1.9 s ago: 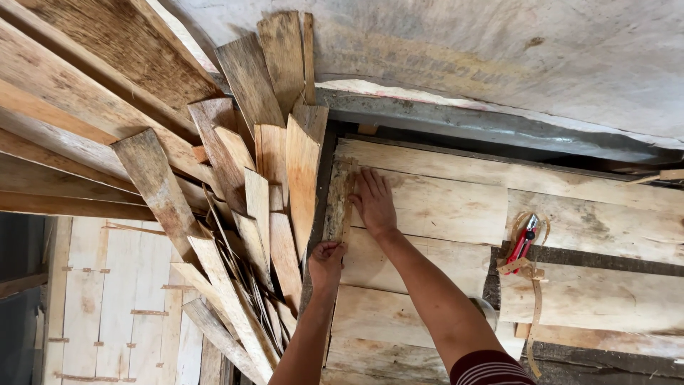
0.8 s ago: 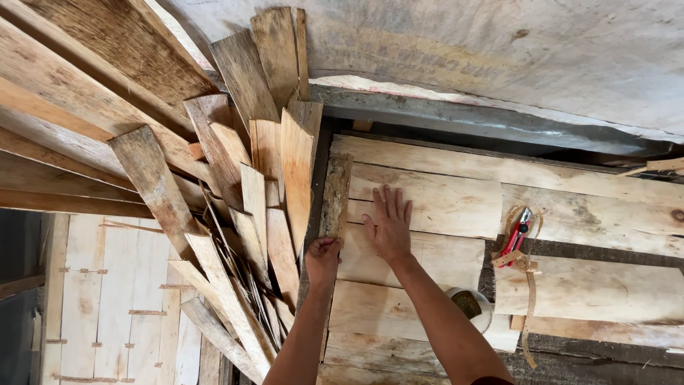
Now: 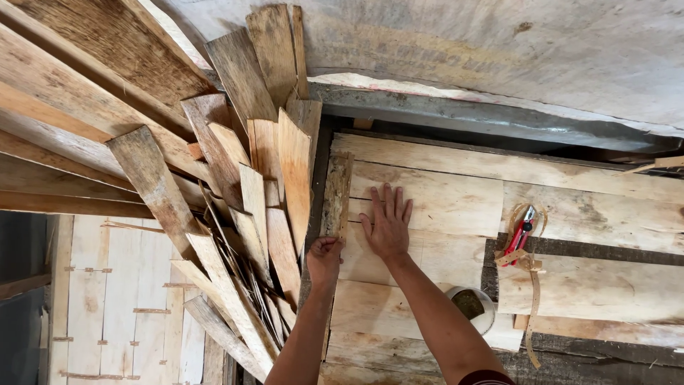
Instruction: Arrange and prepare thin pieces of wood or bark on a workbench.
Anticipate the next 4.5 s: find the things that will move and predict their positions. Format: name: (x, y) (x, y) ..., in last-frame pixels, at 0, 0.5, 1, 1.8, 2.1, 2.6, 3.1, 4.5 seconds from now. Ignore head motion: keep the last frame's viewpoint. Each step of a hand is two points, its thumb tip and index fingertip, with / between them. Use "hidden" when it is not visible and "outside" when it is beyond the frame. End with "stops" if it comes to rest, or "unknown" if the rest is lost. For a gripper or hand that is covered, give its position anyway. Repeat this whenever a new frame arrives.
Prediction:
left hand: (341, 239)/(337, 242) (340, 240)/(336, 240) (332, 241)/(332, 238) (369, 268)/(362, 243) stops
right hand: (361, 214)/(375, 188) (362, 210)/(376, 186) (364, 209)/(376, 186) (382, 211)/(383, 190) (434, 237)/(456, 220) (441, 254)/(472, 238) stops

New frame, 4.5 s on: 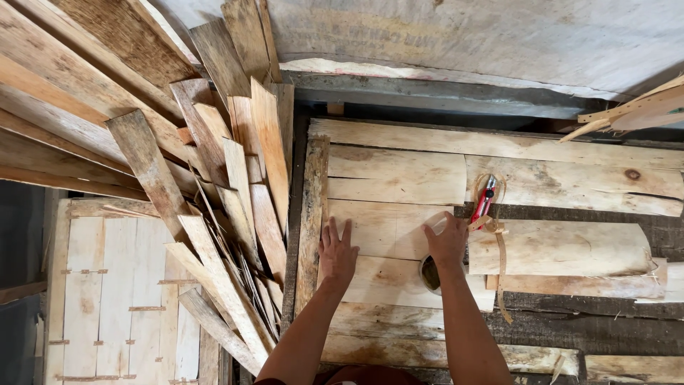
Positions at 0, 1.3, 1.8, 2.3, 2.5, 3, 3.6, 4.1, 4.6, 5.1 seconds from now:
left hand: (356, 249)/(348, 219) (325, 226)/(315, 205) (328, 230)/(316, 204) (328, 228)/(316, 204) (329, 227)/(316, 205) stops
right hand: (423, 228)/(448, 212) (354, 224)/(355, 196) (348, 234)/(355, 200) (380, 212)/(385, 196) (431, 209)/(442, 198) (456, 217)/(462, 208) (454, 216)/(463, 208) (377, 206)/(378, 192) (344, 203)/(343, 182) (340, 194)/(345, 183)

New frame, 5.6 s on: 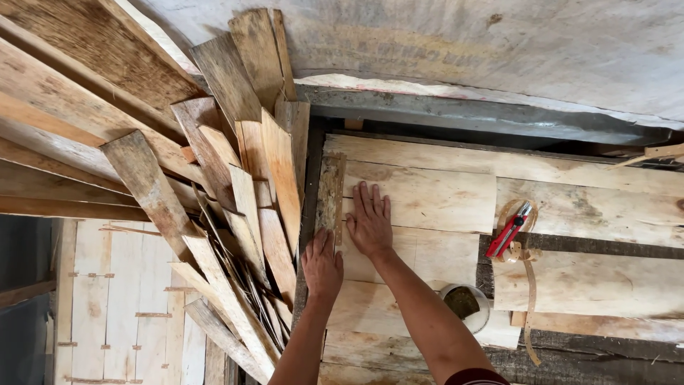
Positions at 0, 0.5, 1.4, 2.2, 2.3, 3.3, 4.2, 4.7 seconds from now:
left hand: (339, 254)/(329, 231) (346, 245)/(331, 228) (337, 220)/(333, 220) (342, 246)/(330, 235) (340, 246)/(331, 238) (336, 244)/(336, 238) (334, 241)/(335, 237) (336, 236)/(331, 232)

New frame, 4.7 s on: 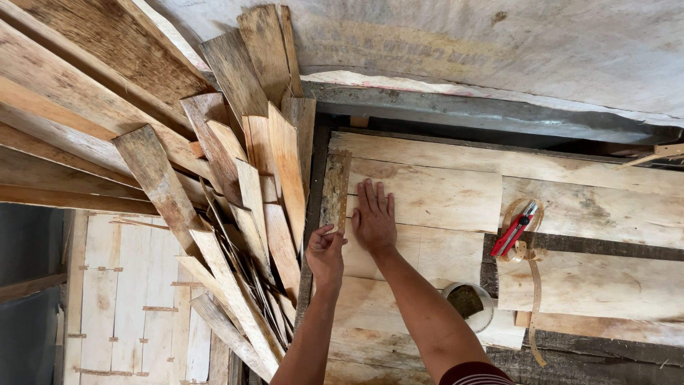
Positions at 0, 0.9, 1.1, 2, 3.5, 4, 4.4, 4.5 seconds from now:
long narrow brown tape strip: (341, 220) (339, 221) (340, 221) (338, 222) (360, 177) stops
left hand: (340, 231)/(335, 227) (338, 239)/(332, 238) (338, 237)/(330, 238) (338, 237)/(330, 237) (348, 231)/(342, 206) (348, 221)/(342, 197) (349, 215)/(342, 191) (350, 212)/(340, 188)

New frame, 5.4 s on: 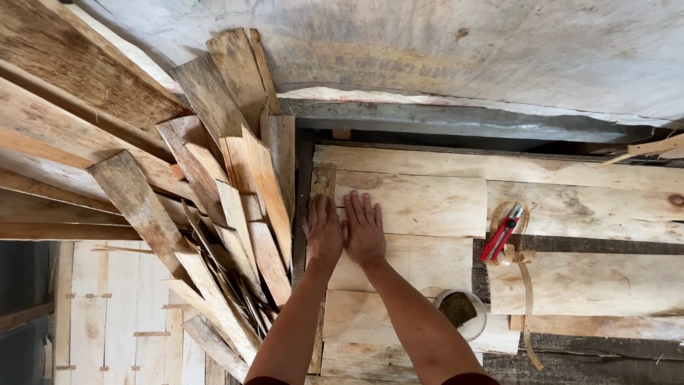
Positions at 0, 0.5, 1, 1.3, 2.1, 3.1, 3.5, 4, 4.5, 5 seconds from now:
left hand: (342, 221)/(330, 197) (340, 212)/(331, 184) (343, 202)/(333, 179) (343, 194)/(334, 174) (343, 181)/(331, 160) (340, 225)/(330, 201) (327, 251)/(329, 222) (322, 273)/(325, 242) (326, 270)/(324, 255) (339, 272)/(325, 249)

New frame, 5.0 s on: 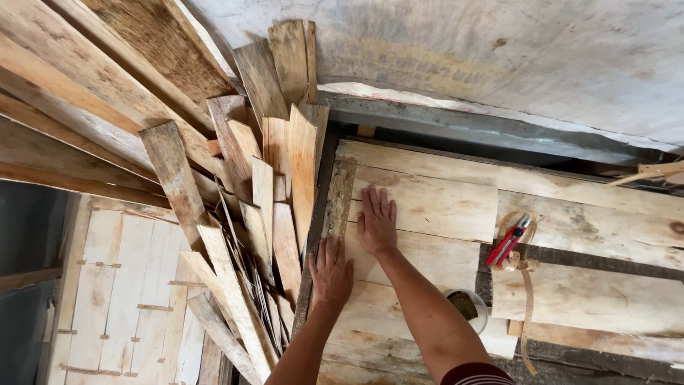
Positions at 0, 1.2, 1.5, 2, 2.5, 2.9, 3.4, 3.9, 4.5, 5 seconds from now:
round plastic cup with dark contents: (465, 309) (465, 309) (465, 309) (465, 309) (465, 309) (465, 309) (465, 309) (465, 309) (460, 322) (459, 279)
left hand: (351, 262)/(340, 238) (352, 262)/(341, 238) (352, 261)/(343, 239) (348, 261)/(344, 242) (337, 264)/(344, 242) (342, 263)/(342, 243) (335, 263)/(341, 240) (332, 289)/(333, 279) (343, 308)/(333, 285) (343, 314)/(334, 291)
right hand: (361, 214)/(367, 190) (342, 222)/(368, 187) (344, 218)/(368, 185) (339, 235)/(369, 186) (345, 234)/(371, 188) (357, 225)/(368, 191) (360, 234)/(371, 204) (400, 276)/(406, 252) (433, 325)/(472, 294) (433, 283)/(474, 252)

